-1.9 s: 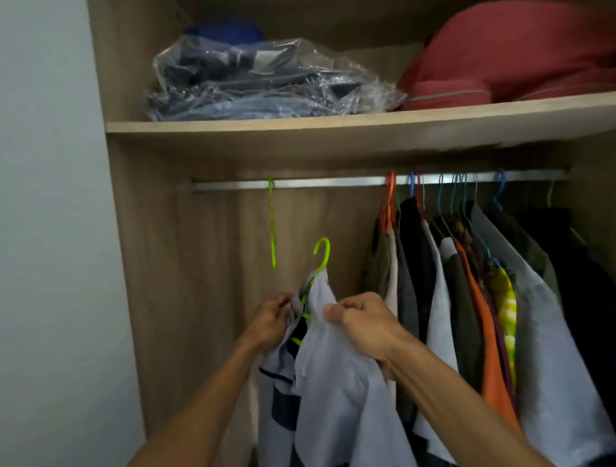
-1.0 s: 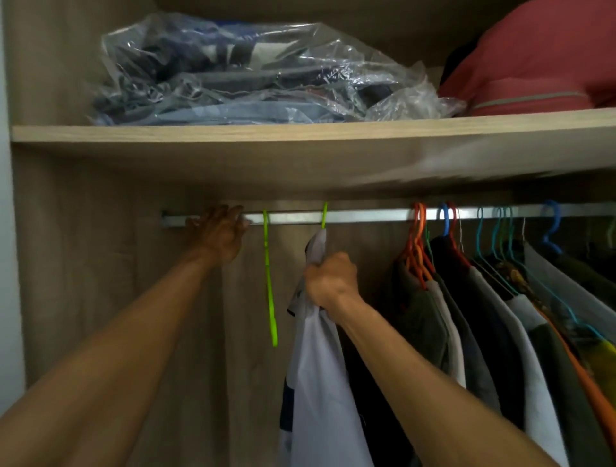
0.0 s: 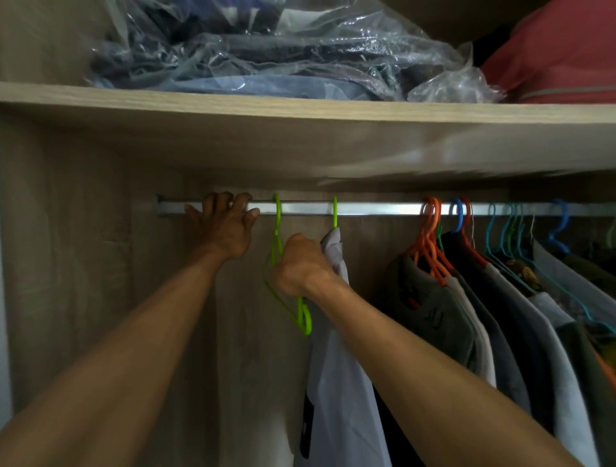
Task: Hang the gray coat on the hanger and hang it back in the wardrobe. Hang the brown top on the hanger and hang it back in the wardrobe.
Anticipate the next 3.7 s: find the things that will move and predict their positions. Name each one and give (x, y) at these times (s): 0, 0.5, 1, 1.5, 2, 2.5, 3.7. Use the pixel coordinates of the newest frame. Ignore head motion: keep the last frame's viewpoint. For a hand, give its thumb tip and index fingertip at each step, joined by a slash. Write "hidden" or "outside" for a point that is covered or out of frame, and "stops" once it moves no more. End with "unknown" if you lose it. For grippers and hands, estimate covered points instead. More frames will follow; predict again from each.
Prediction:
green plastic hanger: (280, 265) (295, 254) (309, 268) outside hidden hidden hidden
left hand: (253, 208)/(249, 198) (252, 213)/(246, 196) (268, 250)/(253, 256) unknown
right hand: (280, 268)/(289, 255) (292, 260)/(302, 263) (352, 276)/(357, 293) outside unknown

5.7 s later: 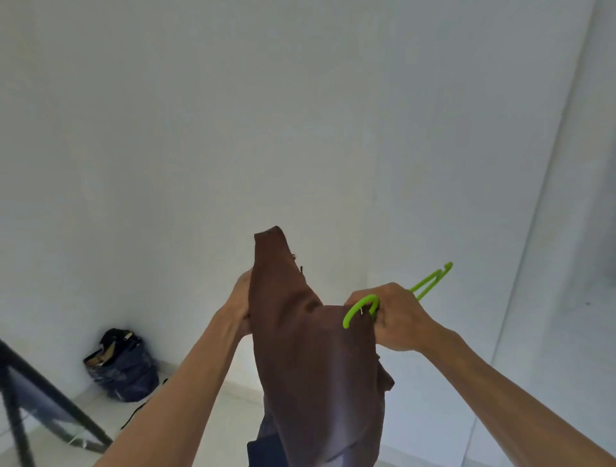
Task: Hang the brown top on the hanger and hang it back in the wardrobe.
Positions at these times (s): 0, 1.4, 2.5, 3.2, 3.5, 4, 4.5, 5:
green plastic hanger: (409, 293) (280, 316) (296, 305) (280, 280) (242, 288) (244, 268) (241, 250) (193, 271)
brown long-sleeved top: (318, 371) (239, 345) (288, 378) (209, 395) (220, 383) (239, 368) (233, 359) (232, 361)
left hand: (285, 260)/(294, 273) (160, 227)/(170, 244) (240, 270)/(240, 275) (206, 276)/(203, 287) (218, 260)/(206, 266) (229, 240)/(214, 262) (223, 222)/(216, 246) (171, 252)/(179, 264)
right hand: (363, 317)/(340, 306) (262, 280)/(284, 284) (276, 271)/(288, 279) (260, 246)/(278, 258) (241, 233)/(235, 251) (240, 222)/(251, 219) (260, 321)/(266, 322) (286, 268)/(281, 269)

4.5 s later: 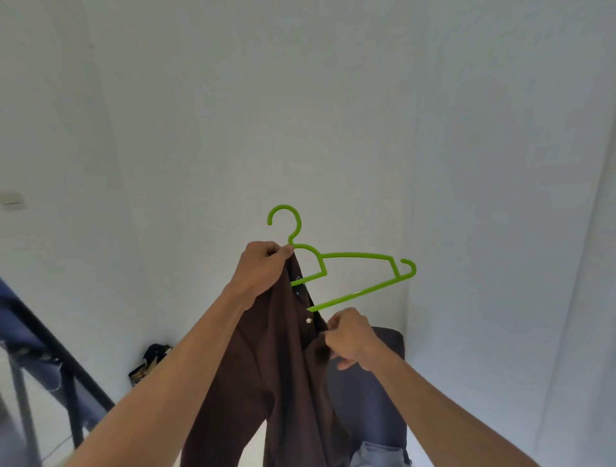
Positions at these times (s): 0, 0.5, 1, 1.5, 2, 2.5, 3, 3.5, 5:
green plastic hanger: (308, 268) (265, 288) (264, 302) (262, 302) (272, 291) (309, 281) (343, 255) (338, 272) (319, 247)
brown long-sleeved top: (279, 376) (279, 378) (262, 396) (255, 390) (291, 383) (315, 374) (342, 357) (333, 362) (320, 353)
left hand: (291, 242)/(285, 264) (247, 271)/(252, 282) (253, 281)/(252, 290) (258, 279)/(256, 286) (262, 268)/(260, 281) (295, 260)/(296, 266) (273, 270)/(274, 275) (277, 268)/(283, 273) (257, 253)/(264, 257)
right hand: (324, 336)/(329, 337) (348, 284)/(344, 286) (346, 290)/(348, 290) (339, 299)/(330, 291) (349, 304)/(339, 301) (337, 275)/(337, 282) (384, 253)/(376, 253) (394, 247)/(389, 245) (381, 249)/(391, 267)

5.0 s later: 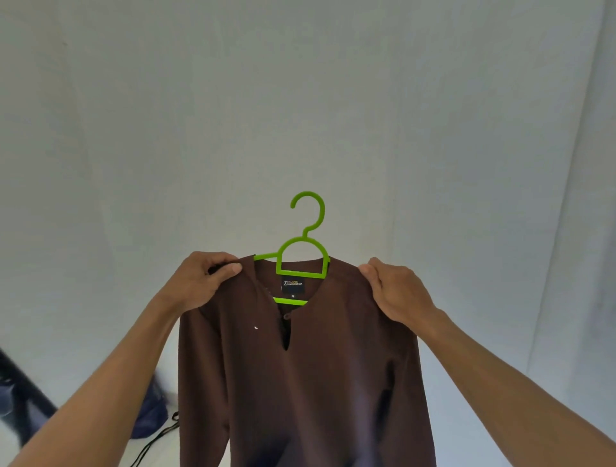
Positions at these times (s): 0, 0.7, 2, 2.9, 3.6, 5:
green plastic hanger: (302, 260) (314, 273) (318, 259) (278, 256) (385, 259) outside
brown long-sleeved top: (303, 371) (310, 376) (317, 376) (276, 366) (361, 378) outside
left hand: (238, 265)/(245, 269) (251, 275)/(258, 281) (267, 266)/(267, 277) (228, 261)/(233, 270) (334, 255)/(337, 258) outside
right hand: (365, 263)/(374, 280) (323, 206)/(314, 215) (321, 183)/(311, 202) (334, 261)/(333, 271) (438, 274)/(446, 284) outside

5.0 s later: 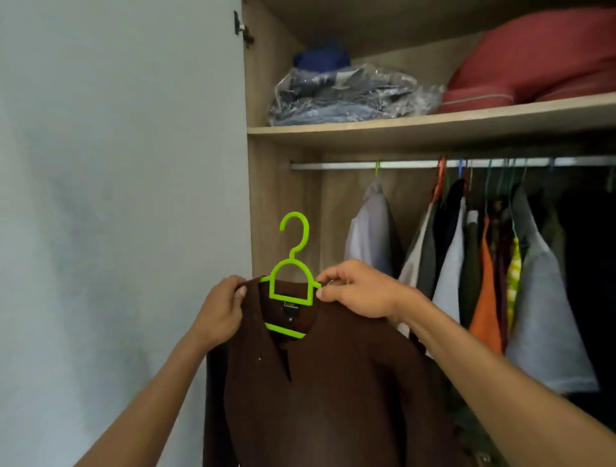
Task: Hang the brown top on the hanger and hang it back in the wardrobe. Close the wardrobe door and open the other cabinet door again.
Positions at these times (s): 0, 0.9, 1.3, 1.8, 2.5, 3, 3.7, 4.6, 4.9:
green plastic hanger: (292, 284) (319, 195) (338, 169) (339, 177) (340, 180) (363, 180) hidden hidden hidden
brown long-sleeved top: (313, 385) (325, 258) (331, 235) (331, 239) (328, 254) (357, 229) (357, 229) hidden hidden
white wardrobe door: (154, 231) (154, 231) (154, 231) (154, 231) (154, 231) (154, 231) (178, 200) (255, 220) (292, 197)
left hand: (240, 290)/(247, 291) (313, 205)/(319, 199) (326, 167)/(327, 158) (331, 163)/(332, 162) (327, 184)/(324, 172) (276, 259)/(268, 245) (92, 272)/(60, 250) (317, 280)/(274, 201) (368, 261)/(318, 200)
right hand: (318, 291)/(312, 295) (320, 200)/(319, 206) (332, 177)/(339, 181) (335, 188)/(341, 193) (334, 198)/(342, 188) (296, 236)/(294, 222) (80, 219)/(43, 166) (271, 170)/(265, 145) (331, 169)/(329, 136)

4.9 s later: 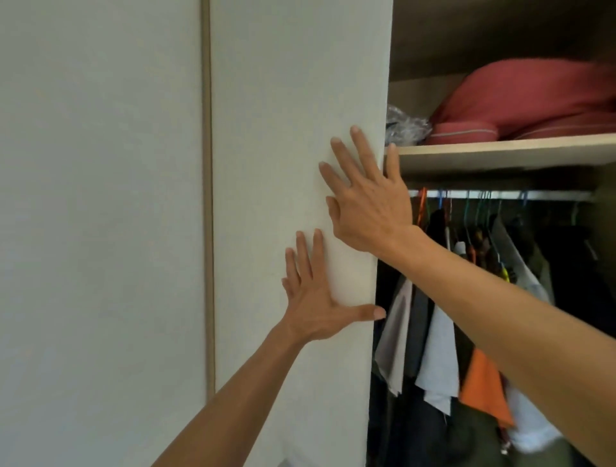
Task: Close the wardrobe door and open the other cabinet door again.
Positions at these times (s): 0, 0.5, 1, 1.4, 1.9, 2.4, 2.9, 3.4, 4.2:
white wardrobe door: (294, 231) (314, 219) (295, 229) (331, 244) stops
mirrored wardrobe door: hidden hidden outside outside outside outside outside (612, 339) (538, 252)
left hand: (383, 307)/(314, 232) (383, 281)/(334, 225) (375, 278)/(333, 227) (511, 324)/(476, 266) unknown
right hand: (331, 198)/(327, 161) (357, 199)/(355, 164) (365, 211)/(358, 183) (550, 278)/(545, 256) unknown

